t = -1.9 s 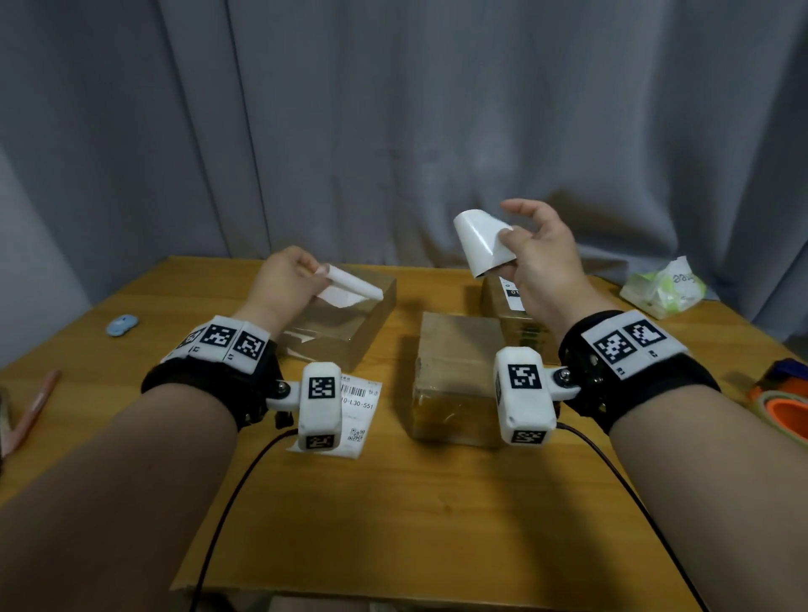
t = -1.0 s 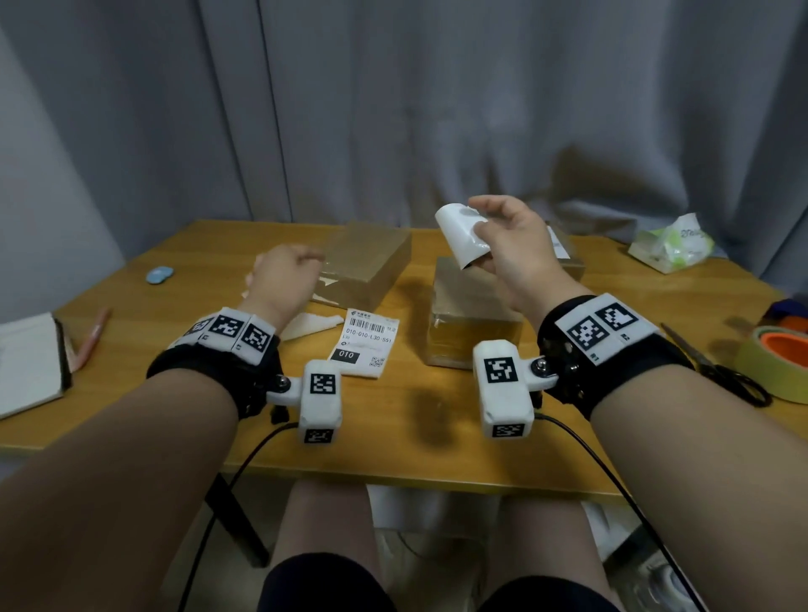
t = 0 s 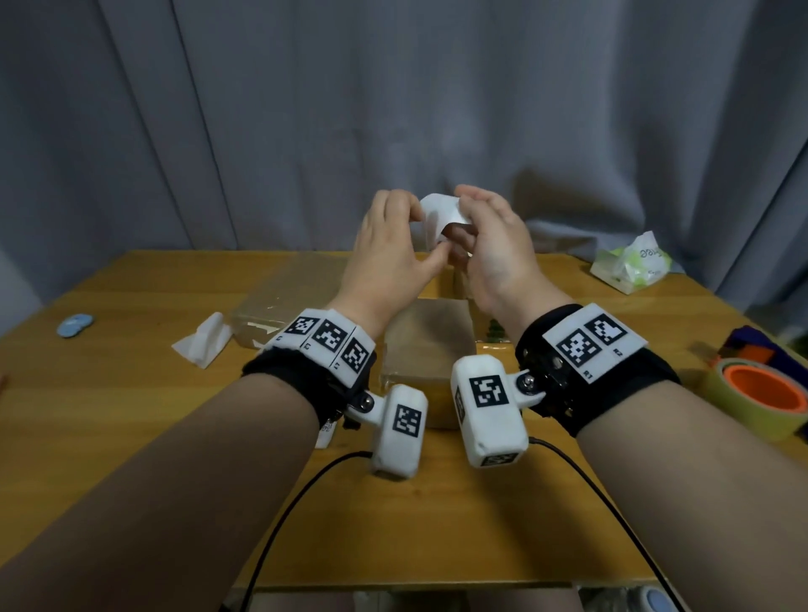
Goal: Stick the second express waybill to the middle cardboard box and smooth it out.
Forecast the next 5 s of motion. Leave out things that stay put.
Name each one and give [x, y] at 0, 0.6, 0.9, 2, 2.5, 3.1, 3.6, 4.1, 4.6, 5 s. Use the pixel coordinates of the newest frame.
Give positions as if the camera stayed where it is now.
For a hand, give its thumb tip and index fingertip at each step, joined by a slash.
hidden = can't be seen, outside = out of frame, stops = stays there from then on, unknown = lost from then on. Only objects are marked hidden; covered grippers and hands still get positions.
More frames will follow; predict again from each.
white printed express waybill: [441, 216] [436, 238] [426, 262] [433, 312] [441, 303] [432, 317] [432, 320] [434, 317] [431, 317] [432, 323]
left hand: [446, 241]/[418, 218] [408, 236]/[403, 238] [410, 257]/[405, 263] [407, 318]/[402, 294] [415, 320]/[409, 310] [411, 342]/[421, 312] [419, 336]/[420, 302] [420, 340]/[422, 305] [425, 340]/[421, 305] [425, 345]/[420, 305]
right hand: [462, 202]/[455, 188] [469, 225]/[453, 219] [454, 245]/[461, 224] [461, 315]/[461, 320] [467, 311]/[463, 298] [440, 331]/[440, 307] [443, 327]/[445, 304] stops

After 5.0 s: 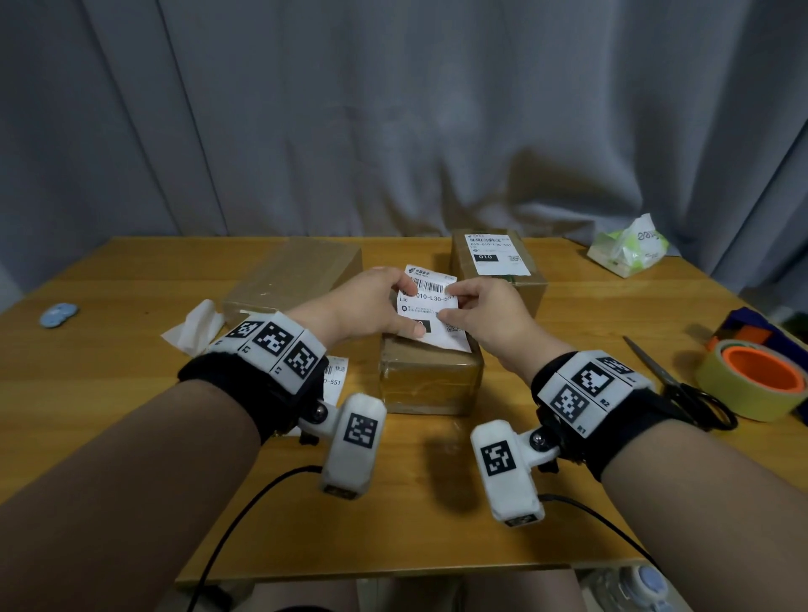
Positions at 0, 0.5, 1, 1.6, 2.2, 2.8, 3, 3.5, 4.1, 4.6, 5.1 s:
left hand: [425, 330]/[418, 289] [424, 332]/[420, 285] [424, 319]/[414, 297] [433, 312]/[390, 276] [427, 312]/[394, 278] [403, 319]/[380, 281] [404, 318]/[386, 299] [410, 325]/[397, 284] [408, 322]/[396, 283] [416, 291]/[401, 288] [423, 283]/[404, 288]
right hand: [438, 311]/[448, 284] [444, 304]/[452, 276] [430, 311]/[448, 281] [420, 313]/[462, 270] [427, 310]/[460, 278] [425, 322]/[394, 332] [434, 317]/[409, 323] [423, 312]/[403, 313] [432, 295]/[417, 298] [441, 309]/[428, 296] [437, 304]/[424, 284]

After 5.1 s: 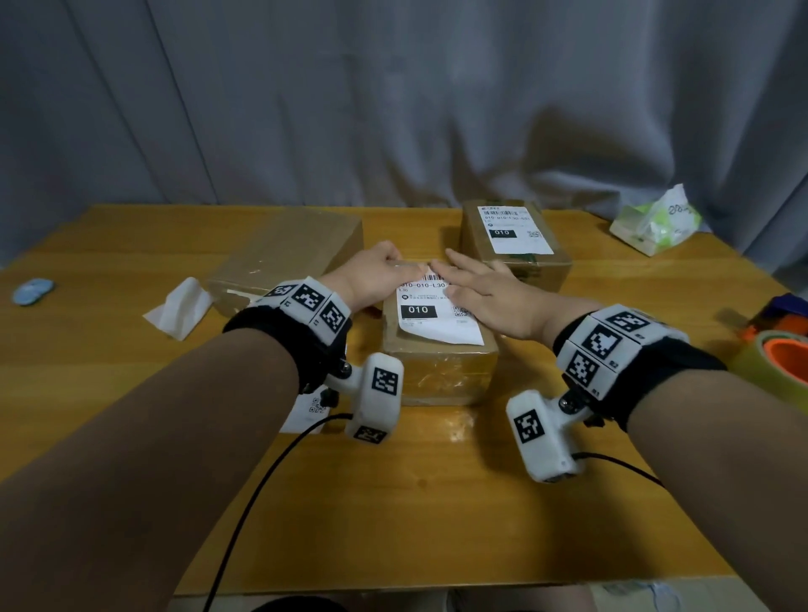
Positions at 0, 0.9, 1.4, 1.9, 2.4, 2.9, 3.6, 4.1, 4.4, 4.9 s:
white printed express waybill: [434, 307] [424, 287] [428, 290] [422, 297] [422, 291] [439, 305] [421, 293] [417, 293] [413, 298] [411, 289]
left hand: [430, 262]/[408, 268] [395, 233]/[390, 265] [415, 276]/[419, 249] [419, 284]/[420, 257] [415, 327]/[419, 255] [433, 283]/[430, 256] [442, 340]/[404, 264] [393, 309]/[382, 265] [404, 289]/[411, 261] [408, 291]/[385, 247]
right hand: [446, 288]/[430, 264] [436, 262]/[432, 244] [437, 259]/[426, 241] [422, 276]/[416, 246] [416, 313]/[422, 250] [425, 231]/[413, 237] [452, 314]/[448, 276] [450, 306]/[441, 281] [423, 287]/[409, 270] [423, 280]/[435, 250]

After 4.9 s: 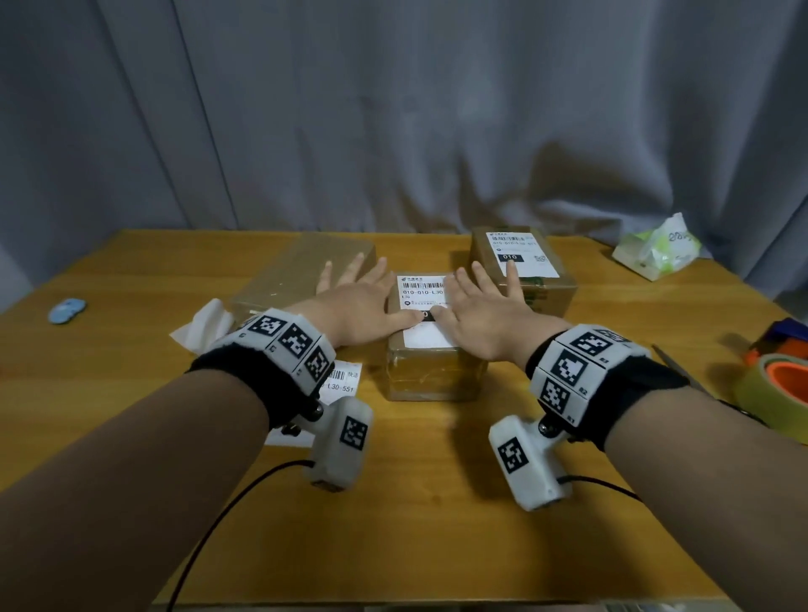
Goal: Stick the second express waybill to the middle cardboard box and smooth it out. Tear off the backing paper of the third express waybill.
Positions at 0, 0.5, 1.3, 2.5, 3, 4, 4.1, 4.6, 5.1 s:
white printed express waybill: [424, 310] [432, 291] [445, 240] [435, 257] stops
small taped cardboard box: [433, 350] [429, 324] [443, 268] [437, 274] stops
white printed express waybill: [323, 397] [323, 397] [323, 397] [376, 367] [431, 321] [443, 367] [440, 361] [402, 313] [412, 331]
left hand: [422, 313]/[399, 271] [434, 336]/[430, 283] [437, 261]/[433, 232] [376, 300]/[371, 300] [396, 277]/[398, 290] [404, 290]/[416, 299] [412, 295]/[418, 306] [402, 277]/[410, 284] [400, 277]/[410, 283]
right hand: [435, 303]/[446, 274] [475, 291]/[473, 258] [473, 257]/[462, 235] [378, 317]/[380, 310] [431, 276]/[434, 292] [412, 281]/[423, 305] [418, 269]/[429, 289] [412, 277]/[410, 278] [409, 282]/[409, 280]

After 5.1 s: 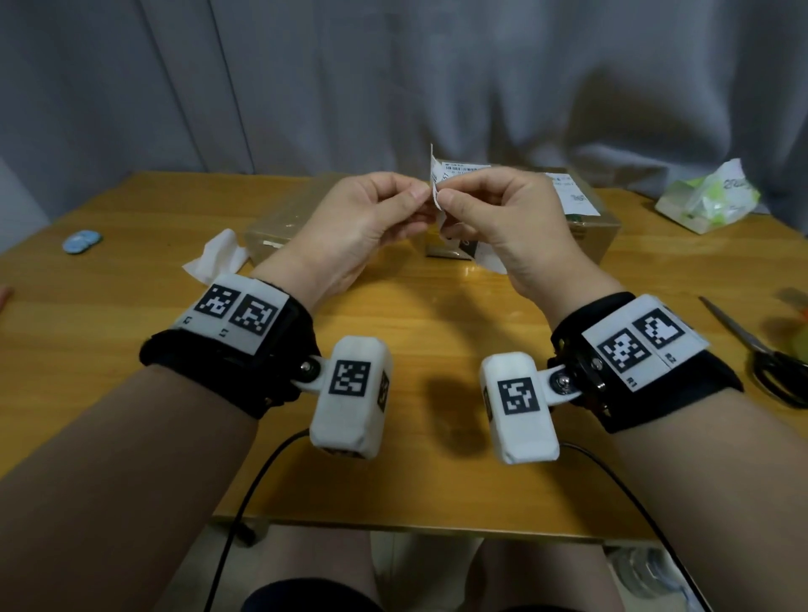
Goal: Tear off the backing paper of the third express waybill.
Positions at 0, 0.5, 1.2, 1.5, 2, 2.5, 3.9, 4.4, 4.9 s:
white printed express waybill: [444, 208] [447, 213] [450, 232] [439, 250] [437, 256] [438, 264] [427, 271] [429, 239] [429, 217]
left hand: [425, 192]/[437, 200] [425, 203]/[436, 202] [436, 201]/[436, 195] [425, 199]/[431, 198] [431, 204]/[430, 203] [435, 207]/[434, 206] [428, 213]/[431, 217] [408, 214]/[417, 227] [424, 199]/[416, 219]
right hand: [436, 197]/[437, 192] [438, 195]/[435, 199] [438, 200]/[436, 199] [433, 204]/[431, 204] [434, 207]/[432, 208] [437, 211]/[432, 212] [433, 216]/[426, 219] [430, 221]/[431, 228] [428, 240]/[429, 243]

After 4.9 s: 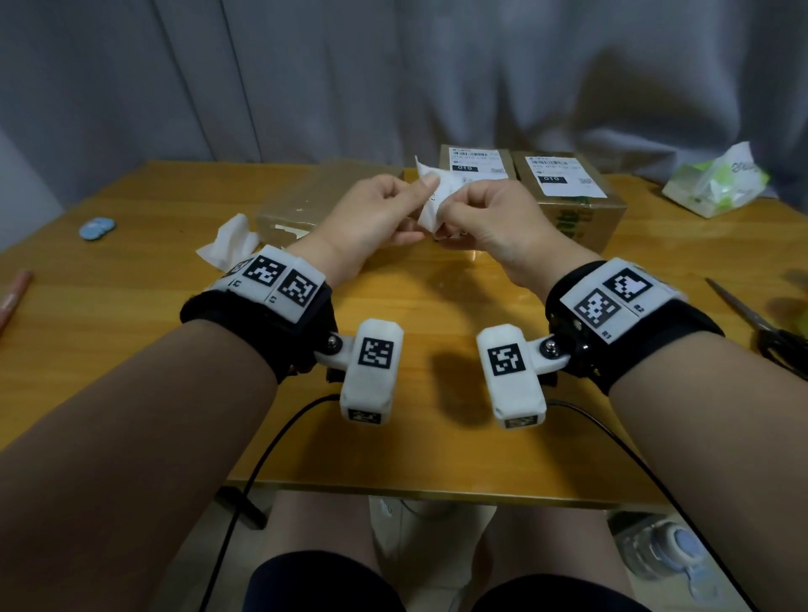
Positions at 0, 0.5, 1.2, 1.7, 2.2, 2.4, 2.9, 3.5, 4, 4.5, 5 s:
white printed express waybill: [439, 197] [451, 187] [447, 213] [458, 246] [453, 246] [447, 240] [448, 225] [452, 221] [450, 200] [445, 195] [442, 191]
left hand: [434, 179]/[425, 200] [442, 187]/[434, 193] [450, 203]/[446, 198] [431, 213]/[432, 215] [441, 203]/[434, 212] [437, 204]/[440, 208] [431, 192]/[437, 199] [448, 181]/[454, 206] [429, 179]/[432, 197] [407, 174]/[410, 197] [408, 167]/[404, 185]
right hand: [438, 221]/[439, 223] [448, 200]/[449, 206] [445, 197]/[447, 203] [448, 210]/[452, 211] [434, 217]/[432, 211] [434, 206]/[432, 208] [450, 193]/[447, 201] [456, 195]/[453, 206] [472, 186]/[468, 186] [475, 185]/[475, 188] [454, 204]/[458, 209]

